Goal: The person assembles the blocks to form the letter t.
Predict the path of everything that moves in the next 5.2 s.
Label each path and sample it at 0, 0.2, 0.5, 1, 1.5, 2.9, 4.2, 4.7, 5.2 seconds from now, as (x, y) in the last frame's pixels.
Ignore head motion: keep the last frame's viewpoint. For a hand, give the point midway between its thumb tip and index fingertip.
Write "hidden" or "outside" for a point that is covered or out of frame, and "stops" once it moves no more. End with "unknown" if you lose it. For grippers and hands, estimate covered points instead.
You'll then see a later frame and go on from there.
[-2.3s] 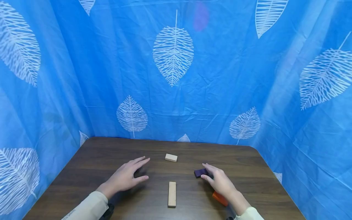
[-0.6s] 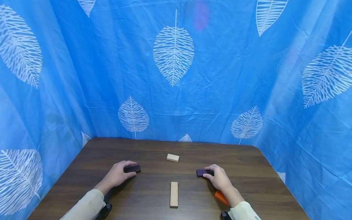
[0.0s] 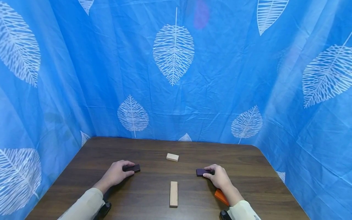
dark purple block: (132, 169) (132, 169) (132, 168) (133, 169) (139, 167) (165, 176) (168, 178) stops
left hand: (134, 170) (134, 170) (134, 170) (135, 170) (141, 168) (167, 176) (173, 181) stops

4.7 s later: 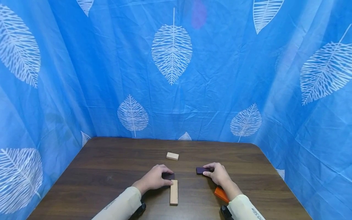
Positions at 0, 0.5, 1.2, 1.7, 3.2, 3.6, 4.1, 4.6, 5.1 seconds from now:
dark purple block: (203, 170) (203, 171) (199, 171) (189, 174) (181, 177) stops
left hand: (174, 181) (174, 181) (174, 181) (174, 181) (174, 181) (174, 181) (174, 181) (173, 171) (171, 157)
right hand: (205, 172) (204, 171) (201, 173) (191, 175) (181, 180) (178, 182) stops

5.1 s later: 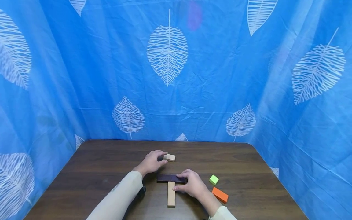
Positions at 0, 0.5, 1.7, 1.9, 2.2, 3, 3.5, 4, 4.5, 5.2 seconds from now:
short light wooden block: (169, 158) (171, 158) (169, 159) (168, 160) (167, 161) (171, 167) stops
left hand: (168, 158) (171, 156) (170, 161) (169, 161) (169, 160) (171, 165) (171, 168) (171, 169) (173, 174) (173, 179)

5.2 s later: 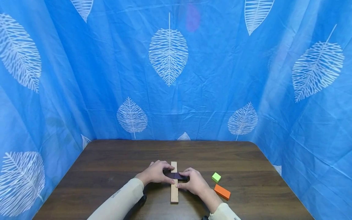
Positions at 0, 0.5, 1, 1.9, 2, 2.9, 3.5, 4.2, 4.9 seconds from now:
lime green cube: (216, 177) (216, 177) (216, 177) (216, 177) (215, 177) (211, 177) (192, 193) (177, 208) (175, 208)
right hand: (178, 181) (178, 180) (196, 171) (217, 178) (218, 178) (212, 180) (192, 197) (178, 212) (175, 213)

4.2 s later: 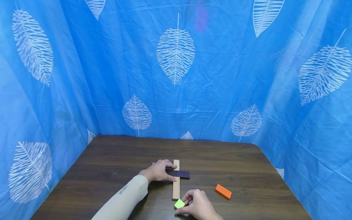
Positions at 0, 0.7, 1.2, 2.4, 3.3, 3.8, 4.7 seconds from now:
right hand: (180, 209) (178, 210) (178, 211) (191, 196) (223, 192) stops

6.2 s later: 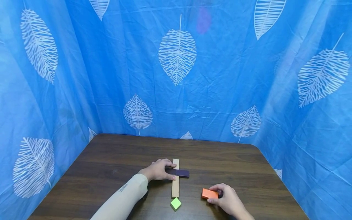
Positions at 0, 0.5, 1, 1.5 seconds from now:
orange block: (210, 195) (199, 204) (189, 213) (187, 211)
right hand: (210, 198) (199, 208) (190, 215) (188, 214)

